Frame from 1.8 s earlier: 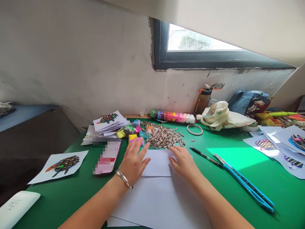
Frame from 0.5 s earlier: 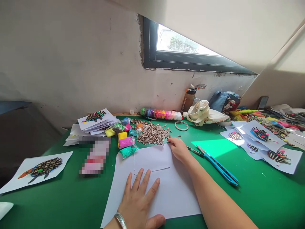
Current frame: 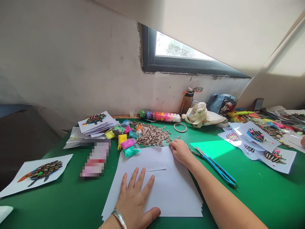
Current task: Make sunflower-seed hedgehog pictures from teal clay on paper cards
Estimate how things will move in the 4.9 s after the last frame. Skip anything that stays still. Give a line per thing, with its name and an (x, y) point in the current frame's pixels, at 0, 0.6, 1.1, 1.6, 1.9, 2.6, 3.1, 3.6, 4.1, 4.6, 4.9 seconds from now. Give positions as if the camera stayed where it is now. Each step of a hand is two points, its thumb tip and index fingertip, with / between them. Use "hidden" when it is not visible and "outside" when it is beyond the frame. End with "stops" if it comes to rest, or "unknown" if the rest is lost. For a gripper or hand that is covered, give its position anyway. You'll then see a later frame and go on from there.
stack of large white paper sheets: (157, 181) (155, 186) (155, 185) (149, 186) (152, 184) (153, 181) (154, 188) (151, 179) stops
small white paper card: (149, 161) (149, 161) (149, 161) (149, 161) (149, 161) (146, 158) (154, 170) (151, 175) (148, 173) (151, 170) (152, 170)
left hand: (157, 210)/(155, 177) (158, 211)/(155, 178) (162, 218)/(156, 179) (135, 195)/(133, 175) (134, 198)/(133, 180) (146, 193)/(148, 175) (145, 193)/(149, 173) (150, 202)/(155, 181) (164, 203)/(165, 178) (163, 201)/(165, 175) (164, 199)/(166, 174)
right hand: (173, 147)/(169, 148) (171, 148)/(170, 151) (171, 146)/(169, 147) (179, 166)/(179, 156) (180, 163)/(178, 154) (159, 147)/(155, 145) (164, 153)/(161, 156) (162, 158)/(163, 163) (162, 159)/(163, 165) (164, 157)/(166, 164) (166, 156)/(165, 160)

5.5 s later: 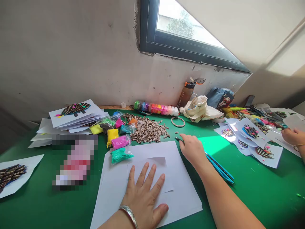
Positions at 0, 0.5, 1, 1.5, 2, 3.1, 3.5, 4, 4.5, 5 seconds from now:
black pen: (179, 139) (183, 134) (157, 177) (174, 160) (176, 159) (164, 180) (172, 160) (174, 162) (165, 166) (165, 158)
left hand: (164, 205)/(166, 176) (164, 206)/(166, 177) (164, 206)/(164, 173) (152, 200)/(156, 176) (151, 193)/(150, 169) (151, 191)/(151, 169) (145, 190)/(144, 164) (142, 191)/(141, 160) (142, 192)/(141, 161) (142, 193)/(141, 160)
right hand: (181, 141)/(180, 139) (183, 139)/(179, 132) (155, 165)/(149, 157) (159, 149)/(156, 154) (161, 148)/(157, 150) (147, 163)/(142, 158) (161, 151)/(152, 154) (161, 155)/(154, 158) (151, 169)/(149, 171) (155, 158)/(157, 165)

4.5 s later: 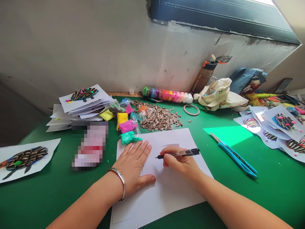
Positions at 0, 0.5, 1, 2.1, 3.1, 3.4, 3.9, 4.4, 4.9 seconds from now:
black pen: (179, 154) (178, 146) (180, 141) (189, 146) (177, 153) stops
right hand: (165, 156)/(162, 158) (167, 145)/(170, 153) (172, 138)/(170, 145) (176, 143)/(176, 146) (166, 154)/(164, 157) stops

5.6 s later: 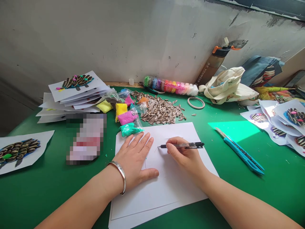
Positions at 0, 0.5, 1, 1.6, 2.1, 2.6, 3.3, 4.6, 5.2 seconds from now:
black pen: (181, 146) (185, 142) (182, 144) (183, 143) (186, 143) (188, 142) (194, 140) (201, 137) (202, 137)
right hand: (169, 145)/(166, 148) (172, 141)/(170, 144) (169, 144)/(168, 147) (170, 143)/(169, 146) (172, 142)/(171, 145) (174, 141)/(173, 144) (180, 139)/(179, 143) (187, 138)/(186, 142) (191, 140)/(189, 145)

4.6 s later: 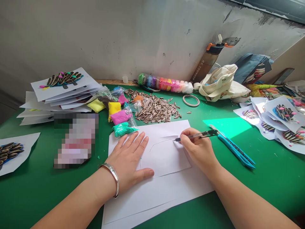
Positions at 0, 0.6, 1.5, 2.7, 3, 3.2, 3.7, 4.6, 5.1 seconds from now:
black pen: (196, 135) (197, 135) (181, 151) (186, 146) (189, 141) (191, 138) (193, 135) (194, 132) (194, 132)
right hand: (182, 137)/(181, 141) (186, 139)/(184, 143) (167, 152)/(164, 155) (175, 150)/(175, 154) (179, 147)/(179, 151) (182, 144)/(180, 148) (184, 139)/(182, 143) (184, 136)/(183, 140) (184, 136)/(182, 140)

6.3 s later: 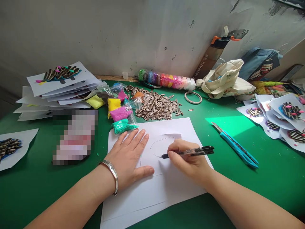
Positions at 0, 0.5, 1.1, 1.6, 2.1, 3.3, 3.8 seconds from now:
black pen: (187, 153) (184, 152) (185, 151) (185, 151) (185, 152) (191, 147) (200, 145)
right hand: (172, 153)/(170, 159) (171, 152)/(169, 158) (172, 151)/(170, 157) (171, 151)/(169, 157) (172, 153)/(171, 160) (176, 148)/(175, 154) (184, 144)/(184, 150)

